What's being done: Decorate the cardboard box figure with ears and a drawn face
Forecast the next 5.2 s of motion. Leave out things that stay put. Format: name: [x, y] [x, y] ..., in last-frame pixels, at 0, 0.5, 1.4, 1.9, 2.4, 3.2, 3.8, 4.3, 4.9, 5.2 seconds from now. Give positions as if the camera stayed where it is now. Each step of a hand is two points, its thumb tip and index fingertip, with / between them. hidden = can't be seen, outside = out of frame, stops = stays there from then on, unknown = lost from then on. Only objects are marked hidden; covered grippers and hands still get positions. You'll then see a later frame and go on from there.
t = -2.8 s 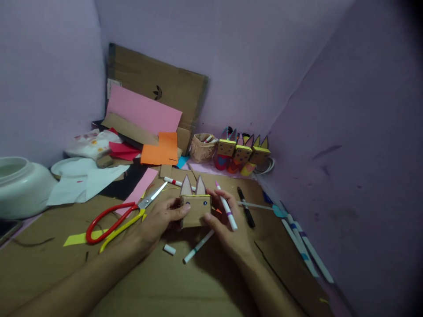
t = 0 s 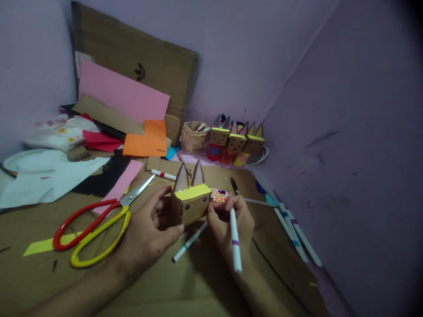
cardboard box figure with ears: [192, 203] [178, 188] [188, 203] [198, 211] [192, 210] [198, 210] [190, 212] stops
white marker with purple band: [235, 236] [231, 233] [262, 243] [232, 224] [223, 242] [237, 232] [229, 231] [269, 241] [233, 242] [238, 244]
left hand: [187, 223]/[172, 187] [177, 207]/[171, 182] [180, 219]/[185, 195] [184, 229]/[194, 196] [175, 211]/[179, 212] [152, 192]/[147, 203] [186, 214]/[186, 202] [186, 219]/[182, 207] [183, 227]/[185, 206] [181, 224]/[183, 207]
right hand: [209, 206]/[225, 211] [202, 208]/[219, 211] [235, 208]/[231, 202] [206, 218]/[215, 205] [192, 224]/[218, 215] [205, 217]/[209, 209] [202, 217]/[210, 216] [238, 209]/[222, 217] [200, 221]/[202, 224] [205, 222]/[205, 232]

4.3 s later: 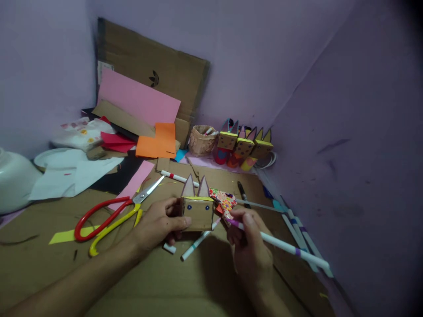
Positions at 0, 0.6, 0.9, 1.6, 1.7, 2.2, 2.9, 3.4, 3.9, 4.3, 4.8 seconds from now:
cardboard box figure with ears: [197, 212] [197, 213] [198, 212] [197, 211] [197, 211] [197, 211] [198, 210] [198, 210] [190, 199] [191, 203] [191, 204]
white marker with purple band: [279, 244] [242, 243] [246, 246] [242, 250] [241, 250] [240, 251] [243, 248] [242, 247] [250, 228] [260, 230] [269, 232]
left hand: [196, 219]/[190, 208] [193, 226]/[193, 207] [191, 223]/[192, 208] [192, 221]/[192, 207] [192, 221]/[192, 207] [192, 222]/[192, 207] [192, 221]/[192, 206] [192, 220]/[192, 206] [190, 211]/[185, 192] [168, 218]/[176, 195] [164, 250]/[167, 257]
right hand: [247, 211]/[231, 218] [210, 221]/[211, 224] [214, 223]/[214, 232] [210, 222]/[210, 232] [210, 223]/[209, 232] [208, 223]/[209, 232] [210, 224]/[211, 234] [209, 222]/[209, 232] [223, 211]/[224, 219] [233, 208]/[232, 218] [243, 205]/[233, 208]

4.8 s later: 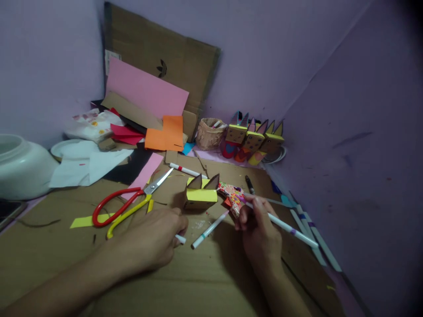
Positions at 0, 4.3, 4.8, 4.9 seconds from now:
white marker with purple band: [281, 225] [246, 227] stops
right hand: [254, 197]/[243, 200] [229, 213]/[231, 213] unknown

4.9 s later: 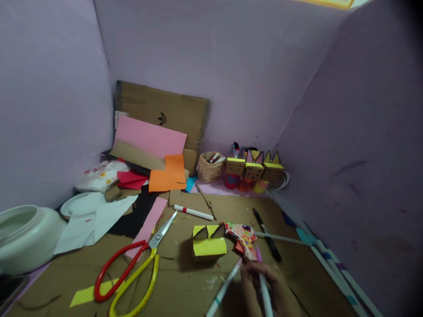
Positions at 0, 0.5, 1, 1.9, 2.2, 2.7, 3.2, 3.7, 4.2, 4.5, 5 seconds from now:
white marker with purple band: [262, 297] [256, 306] [232, 306] outside outside outside outside outside outside outside outside
small white marker cap: hidden [149, 297] [155, 310] [157, 293] stops

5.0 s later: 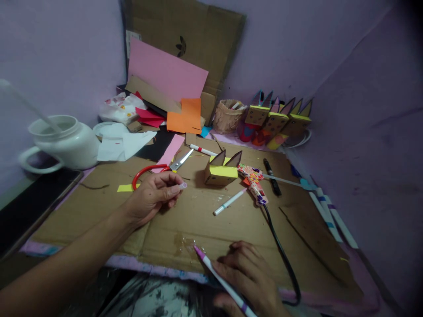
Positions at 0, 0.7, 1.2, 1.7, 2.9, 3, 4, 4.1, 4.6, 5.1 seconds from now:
white marker with purple band: [225, 284] [260, 246] [235, 227] [228, 220] [299, 173] [296, 171] [291, 168] stops
white marker with teal band and pink tip: [231, 202] [231, 202] [231, 202] [231, 202] [231, 202] [231, 202] [227, 202] [224, 203] [270, 260] [231, 288]
small white marker cap: [183, 186] [186, 196] [185, 202] [188, 202] hidden hidden hidden hidden hidden hidden
left hand: [184, 189]/[181, 187] [187, 197]/[182, 198] [187, 202]/[185, 203] [188, 202]/[185, 204] [177, 151]/[179, 143] [178, 154]/[180, 151] [176, 157]/[178, 157] [178, 159]/[180, 159] [193, 167]/[201, 154] [192, 170]/[202, 163]
right hand: [218, 304]/[212, 265] [242, 249]/[233, 233] [220, 221]/[215, 217] [211, 215]/[206, 212] [302, 187]/[287, 170] [302, 182]/[284, 168] [233, 200]/[232, 202] [235, 201]/[233, 204] [256, 256]/[259, 260] [223, 281]/[214, 279]

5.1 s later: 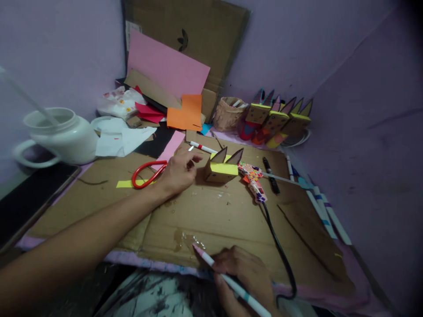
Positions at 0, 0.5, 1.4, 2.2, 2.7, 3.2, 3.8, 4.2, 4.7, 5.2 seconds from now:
white marker with teal band and pink tip: [231, 282] [232, 282] [226, 285] [233, 281] [299, 166] [303, 158] [297, 166] [302, 168] [296, 174] [288, 181]
left hand: [192, 167]/[202, 160] [191, 168]/[202, 162] [191, 168]/[201, 162] [192, 179]/[208, 155] [213, 180]/[217, 152] [224, 172]/[218, 156] [225, 179]/[220, 158] [225, 181]/[220, 158] [226, 183]/[221, 159] [226, 179]/[219, 158]
right hand: [222, 275]/[214, 274] [221, 272]/[215, 275] [218, 277]/[212, 280] [220, 278]/[215, 281] [272, 169]/[270, 168] [281, 162]/[273, 167] [276, 168]/[265, 172] [276, 172]/[265, 177] [264, 178]/[255, 182] [248, 180]/[246, 181]

